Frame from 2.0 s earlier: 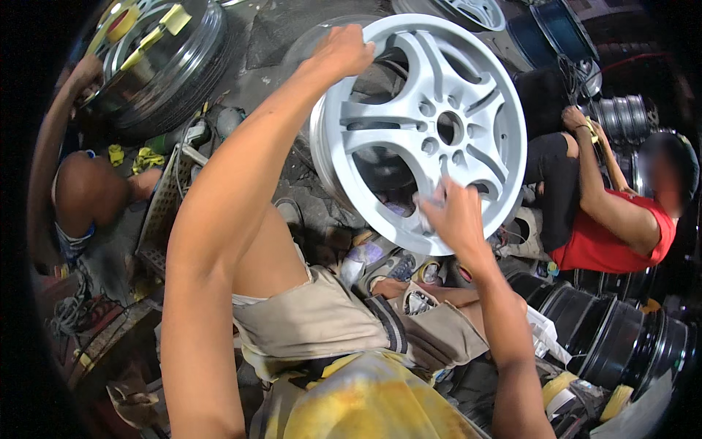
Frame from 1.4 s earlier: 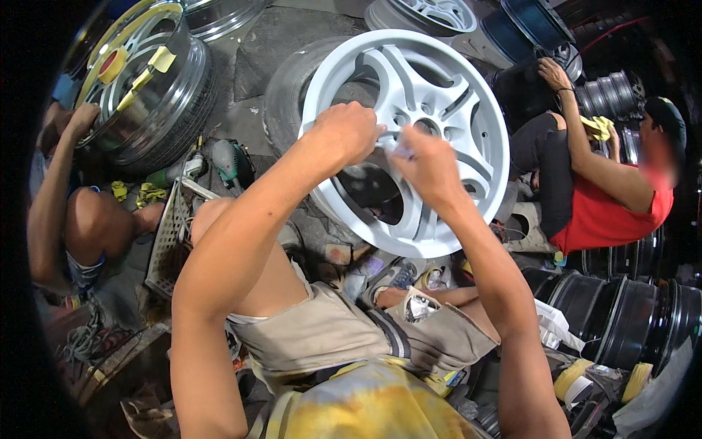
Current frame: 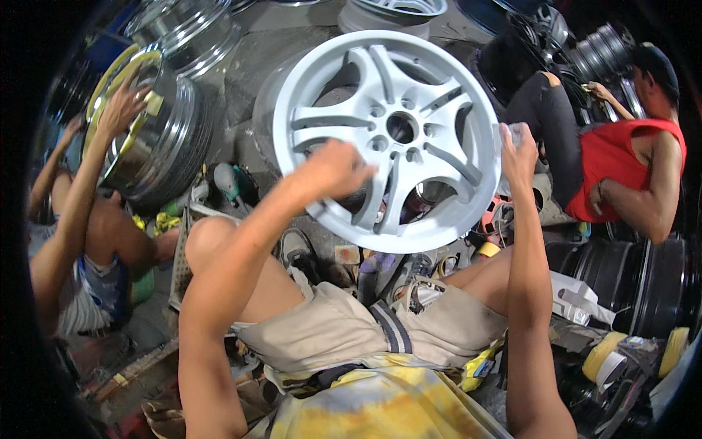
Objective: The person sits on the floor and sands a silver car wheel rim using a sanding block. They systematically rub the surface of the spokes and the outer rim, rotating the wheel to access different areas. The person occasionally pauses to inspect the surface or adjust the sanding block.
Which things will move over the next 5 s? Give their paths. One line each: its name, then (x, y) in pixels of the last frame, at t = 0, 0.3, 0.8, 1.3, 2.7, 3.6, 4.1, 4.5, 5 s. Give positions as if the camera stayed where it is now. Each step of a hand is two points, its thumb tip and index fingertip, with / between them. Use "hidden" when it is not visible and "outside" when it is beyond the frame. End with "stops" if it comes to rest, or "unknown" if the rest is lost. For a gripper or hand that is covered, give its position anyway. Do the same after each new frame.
silver five-spoke wheel rim: (391, 139) (385, 139) (377, 139) (376, 138) (374, 140) (383, 137) stops
small purple sanding block: (512, 134) (391, 203) (377, 160) (378, 156) (388, 200) (389, 197) (383, 184) (380, 215) (373, 201)
left hand: (380, 160)/(350, 170) (343, 100)/(326, 107) (302, 59)/(293, 69) (296, 55)/(291, 62) (275, 62)/(268, 75) (299, 62)/(291, 74) (296, 68)/(291, 77) (300, 66)/(294, 70) (301, 66)/(291, 76)
right hand: (500, 129)/(504, 135) (386, 194)/(400, 192) (365, 160)/(389, 157) (370, 163)/(392, 156) (380, 190)/(401, 179) (400, 211)/(382, 188) (381, 203)/(390, 193) (375, 208)/(380, 213) (372, 210)/(381, 212)

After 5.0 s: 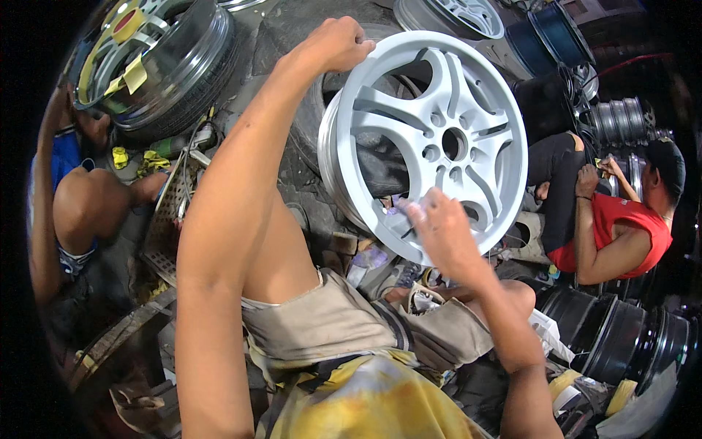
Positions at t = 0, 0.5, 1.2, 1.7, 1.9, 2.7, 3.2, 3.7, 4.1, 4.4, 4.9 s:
silver five-spoke wheel rim: (430, 147) (432, 148) (432, 147) (433, 149) (431, 148) (441, 149) (444, 150) (433, 150) stops
small purple sanding block: (408, 207) (361, 193) (362, 173) (356, 140) (362, 196) (372, 219) (423, 222) (439, 196) (447, 176) (447, 174) (415, 238)
left hand: (375, 43)/(355, 48) (355, 48)/(339, 52) (357, 55)/(339, 58) (359, 58)/(339, 61) (354, 57)/(335, 60) (350, 65)/(336, 62) (379, 226)/(357, 198) (398, 181)/(374, 161) (409, 120)/(394, 104) (409, 121)/(393, 106) (419, 120)/(393, 109)
right hand: (407, 216)/(410, 219) (361, 187)/(357, 198) (368, 163)/(358, 183) (354, 149)/(353, 163) (361, 186)/(364, 201) (373, 223)/(372, 219) (412, 240)/(416, 229) (436, 208)/(439, 195) (441, 187)/(446, 180) (442, 189)/(445, 181) (423, 239)/(423, 229)

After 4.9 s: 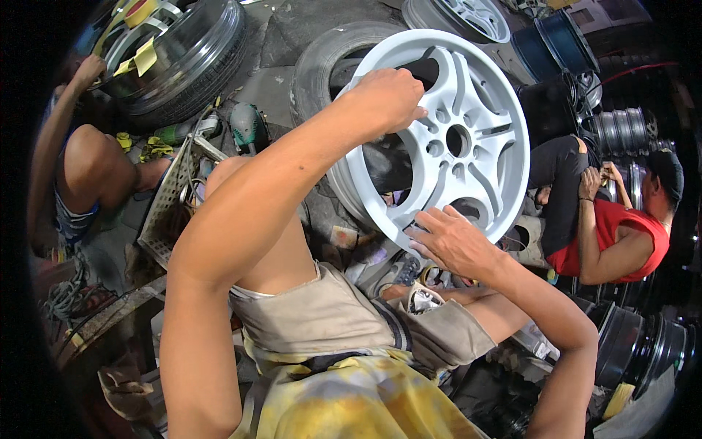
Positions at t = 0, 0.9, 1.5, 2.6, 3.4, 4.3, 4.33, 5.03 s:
small purple sanding block: (417, 232) (433, 213) (417, 225) (414, 226) (412, 209) (422, 230) (428, 224) (401, 227)
left hand: (425, 114)/(400, 102) (430, 99)/(398, 94) (431, 107)/(391, 102) (418, 101)/(383, 93) (415, 102)/(381, 95) (418, 108)/(386, 96) stops
right hand: (425, 233)/(426, 223) (437, 218)/(433, 204) (418, 229)/(421, 221) (424, 224)/(412, 225) (415, 205)/(405, 214) (427, 236)/(416, 238) (433, 235)/(421, 233) (405, 233)/(400, 226)

